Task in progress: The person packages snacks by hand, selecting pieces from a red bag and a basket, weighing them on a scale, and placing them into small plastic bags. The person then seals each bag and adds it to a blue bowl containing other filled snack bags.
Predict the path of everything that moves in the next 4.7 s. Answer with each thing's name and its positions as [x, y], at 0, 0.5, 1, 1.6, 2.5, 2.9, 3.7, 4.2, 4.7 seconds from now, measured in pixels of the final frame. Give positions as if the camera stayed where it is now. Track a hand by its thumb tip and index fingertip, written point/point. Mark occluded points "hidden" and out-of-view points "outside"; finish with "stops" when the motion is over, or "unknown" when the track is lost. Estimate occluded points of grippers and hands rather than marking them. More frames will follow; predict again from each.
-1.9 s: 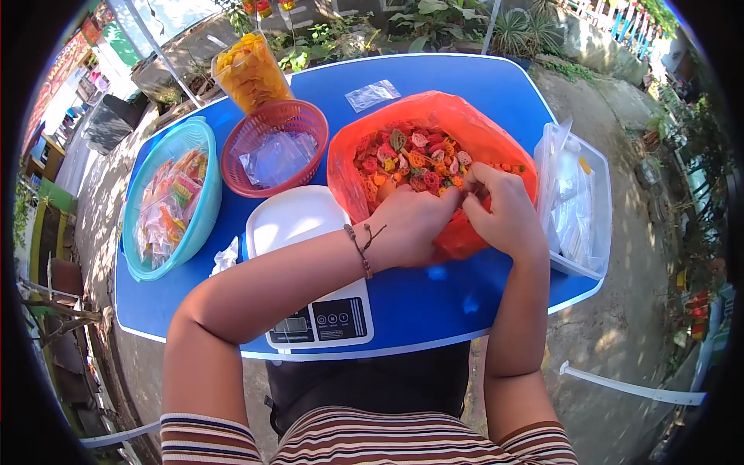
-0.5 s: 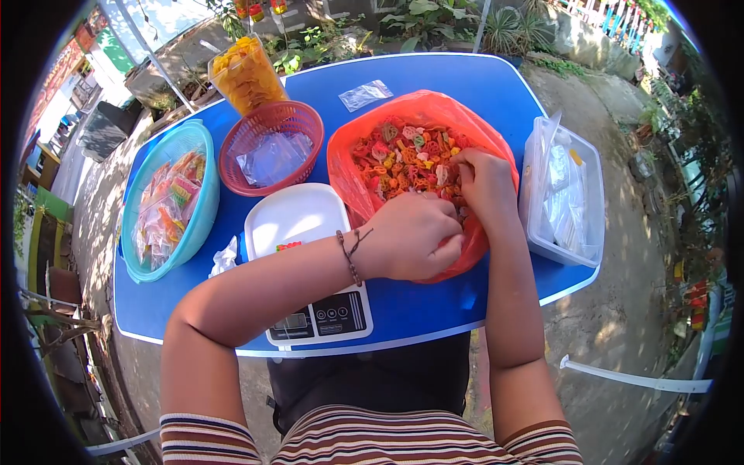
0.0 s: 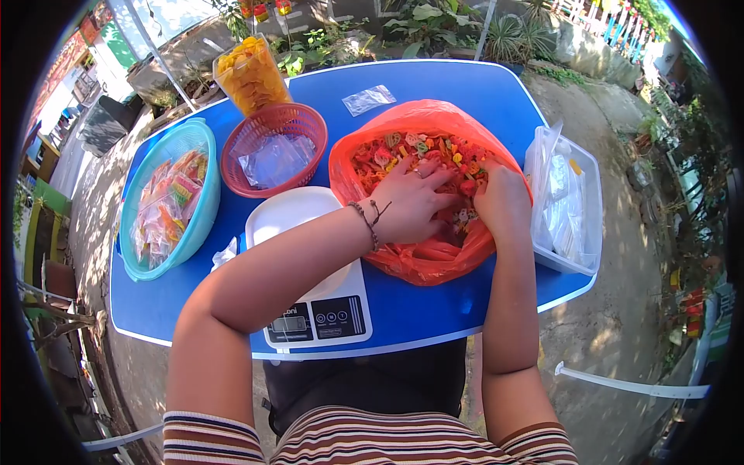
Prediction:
yellow snack piece: hidden hidden hidden [319, 203] [315, 215] [307, 214] [305, 237] [297, 229] [436, 183]
short red snack piece: hidden [315, 275] [315, 275] [315, 275] [308, 238] stops
red spiral snack: hidden hidden hidden [266, 257] [299, 240] [306, 237] stops
left hand: [439, 224]/[460, 203] [405, 197]/[416, 178] [329, 184]/[336, 166] [257, 225]/[261, 207] [286, 254]/[286, 242] [283, 268]/[280, 245] [291, 274]/[274, 255] [296, 264]/[282, 247] [354, 271]/[351, 256]
right hand: [483, 185]/[481, 166] [475, 176]/[471, 159] [467, 184]/[471, 180] [325, 225]/[318, 215] [316, 242]/[314, 230] [319, 233]/[309, 230] [316, 237]/[314, 231] [313, 236]/[310, 231] [455, 189]/[457, 183]

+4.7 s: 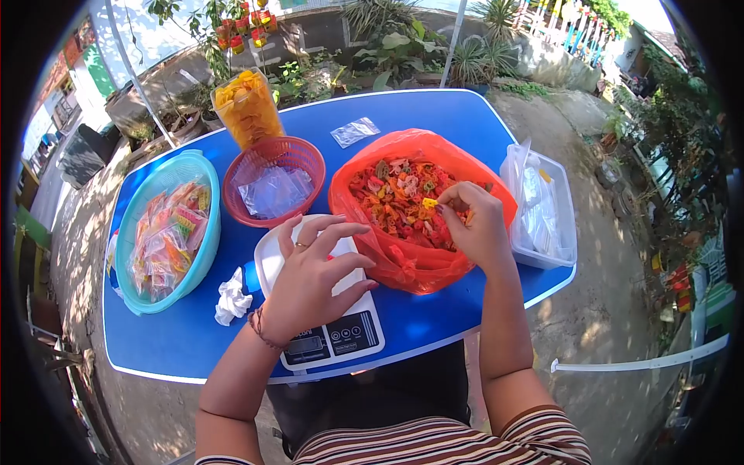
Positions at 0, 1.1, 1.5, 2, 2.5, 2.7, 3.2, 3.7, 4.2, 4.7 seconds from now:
small clear plastic bag: hidden hidden hidden hidden hidden hidden hidden hidden [254, 189] [269, 167]
green spiral snack: hidden hidden [405, 215] [320, 268] [325, 279] [330, 280] [318, 278] [321, 283] stops
short green snack piece: hidden hidden [347, 218] [328, 254] [312, 287] stops
left hand: [369, 285]/[365, 271] [425, 199]/[423, 192] [338, 230]/[341, 207] [297, 291]/[296, 283] [294, 276]/[294, 262] [290, 274]/[290, 255] [273, 257]/[272, 233] [273, 257]/[269, 236] [242, 239]/[199, 214] [243, 240]/[215, 210]
right hand: [445, 206]/[447, 201] [458, 217]/[453, 209] [427, 213]/[419, 208] [337, 267]/[330, 267] [344, 280]/[336, 277] [346, 274]/[337, 271] [320, 262]/[312, 260] [279, 195]/[285, 167] [272, 191]/[261, 176] [280, 179]/[276, 153]

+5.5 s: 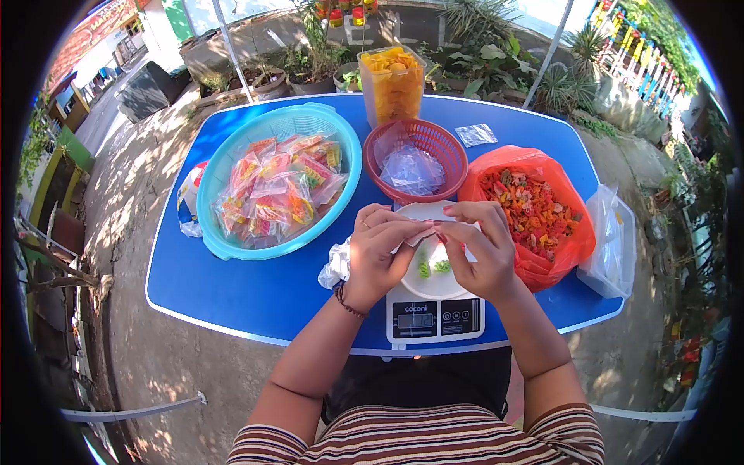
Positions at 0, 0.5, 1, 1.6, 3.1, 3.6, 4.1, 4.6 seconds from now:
small clear plastic bag: [428, 226] [442, 243] [434, 245] [449, 239] [426, 232] [406, 220] [446, 245] [403, 225]
left hand: [418, 240]/[426, 226] [424, 251]/[443, 233] [426, 250]/[427, 243] [421, 240]/[434, 234] [442, 256]/[434, 250] [440, 256]/[455, 239] [440, 264]/[452, 241] [416, 229]/[406, 197]
right hand: [446, 235]/[441, 226] [445, 259]/[444, 252] [443, 270]/[438, 262] [467, 239]/[469, 232] [456, 251]/[460, 245] [444, 258]/[446, 251] [439, 263]/[454, 252] [429, 267]/[438, 252]

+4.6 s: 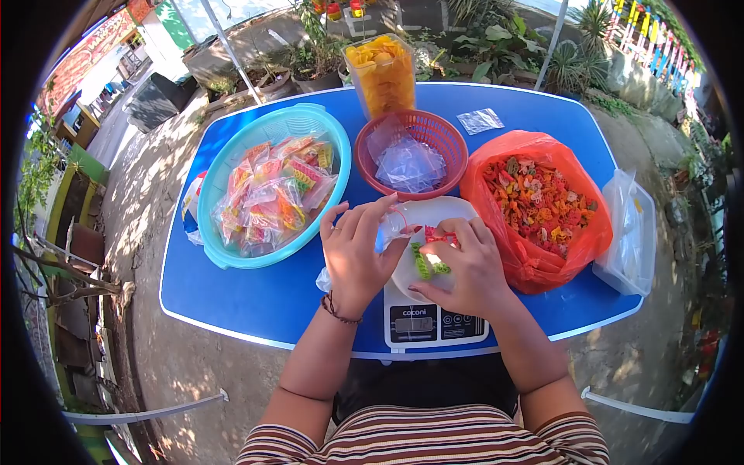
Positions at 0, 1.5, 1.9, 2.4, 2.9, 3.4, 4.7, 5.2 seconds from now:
small clear plastic bag: [393, 228] [420, 243] [422, 246] [423, 248] [426, 255] [426, 253] [413, 244] [425, 254]
long red spiral snack: [439, 232] [456, 232] [428, 248] [416, 248] [415, 260] hidden hidden hidden
long green spiral snack: [420, 259] [457, 217] [454, 219] [462, 221] [457, 237] [435, 252] [407, 251] [418, 261]
left hand: [408, 230]/[393, 197] [427, 253]/[424, 212] [435, 261]/[426, 214] [431, 257]/[429, 212] [435, 267]/[436, 220] [436, 266]/[436, 219] [442, 267]/[411, 196] [447, 281]/[432, 208]
right hand: [424, 270]/[434, 253] [469, 239]/[479, 218] [468, 230]/[465, 214] [457, 234]/[465, 216] [450, 244]/[462, 227] [441, 256]/[452, 247] [444, 254]/[440, 240] [449, 247]/[450, 240]

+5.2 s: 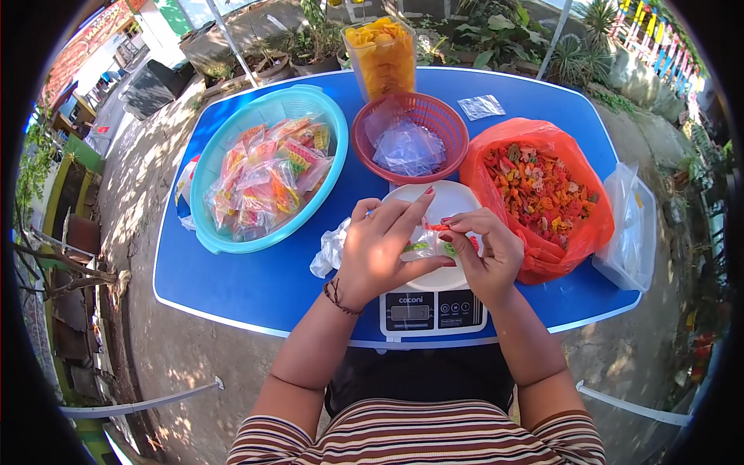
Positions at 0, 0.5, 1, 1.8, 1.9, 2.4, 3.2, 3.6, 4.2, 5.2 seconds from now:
small clear plastic bag: [423, 239] [406, 224] [419, 231] [428, 242] [428, 242] [424, 240] [427, 240] [424, 238] [428, 241] [421, 237]
long green spiral snack: [416, 246] [398, 238] [412, 239] [422, 253] [423, 253] hidden hidden hidden hidden hidden
green spiral snack: [465, 249] [465, 249] [465, 249] [465, 249] [465, 249] [465, 249] [456, 243] [451, 222] [430, 235] hidden
short green snack piece: [450, 248] [450, 248] [455, 220] [439, 233] [438, 232] [429, 233] hidden hidden hidden hidden
short red snack piece: [473, 243] [473, 243] [473, 243] [473, 243] [473, 243] [473, 243] [473, 243] [473, 243] hidden [448, 226]
red spiral snack: [437, 227] [413, 216] [423, 222] hidden hidden hidden hidden hidden hidden hidden
left hand: [445, 268]/[432, 192] [439, 254]/[410, 179] [444, 254]/[426, 189] [448, 270]/[442, 206] [447, 269]/[442, 207] [442, 262]/[436, 200] [447, 264]/[437, 199] [448, 260]/[437, 197] [446, 264]/[443, 203] [445, 257]/[431, 194]
right hand: [448, 233]/[449, 225] [473, 243]/[466, 222] [460, 233]/[462, 216] [449, 236]/[452, 226] [447, 237]/[450, 224] [445, 239]/[447, 229] [462, 251]/[467, 235] [462, 226]/[457, 217] [449, 237]/[441, 230] [459, 234]/[460, 228]

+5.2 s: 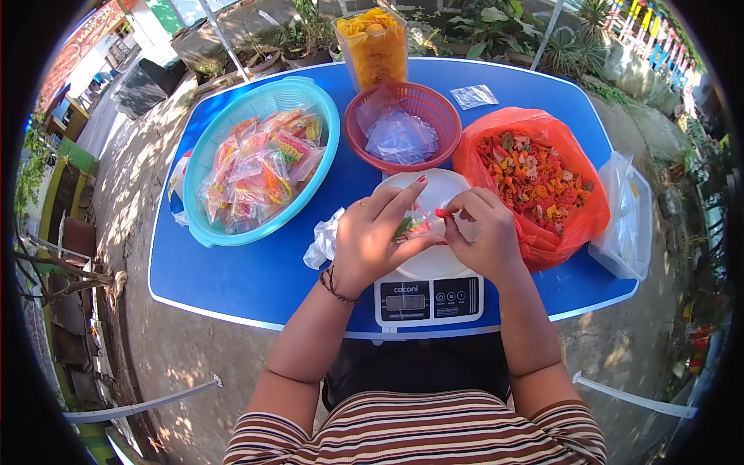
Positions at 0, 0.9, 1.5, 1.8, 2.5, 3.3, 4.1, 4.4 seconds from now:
small clear plastic bag: [414, 224] [407, 220] [435, 220] [432, 224] [434, 220] [434, 220] [425, 223] [426, 225]
short red snack piece: [442, 214] [416, 218] hidden hidden hidden hidden hidden hidden
left hand: [440, 245]/[424, 181] [433, 234]/[417, 175] [424, 221]/[430, 208] [419, 215]/[424, 204] [432, 239]/[428, 199] [428, 238]/[427, 193] [418, 234]/[423, 200] [417, 230]/[423, 198]
right hand: [453, 222]/[454, 215] [442, 233]/[447, 209] [460, 207]/[461, 200] [457, 213]/[457, 211] [464, 209]/[457, 202] [464, 200]/[459, 187] [448, 219]/[456, 192] [445, 217]/[453, 194]

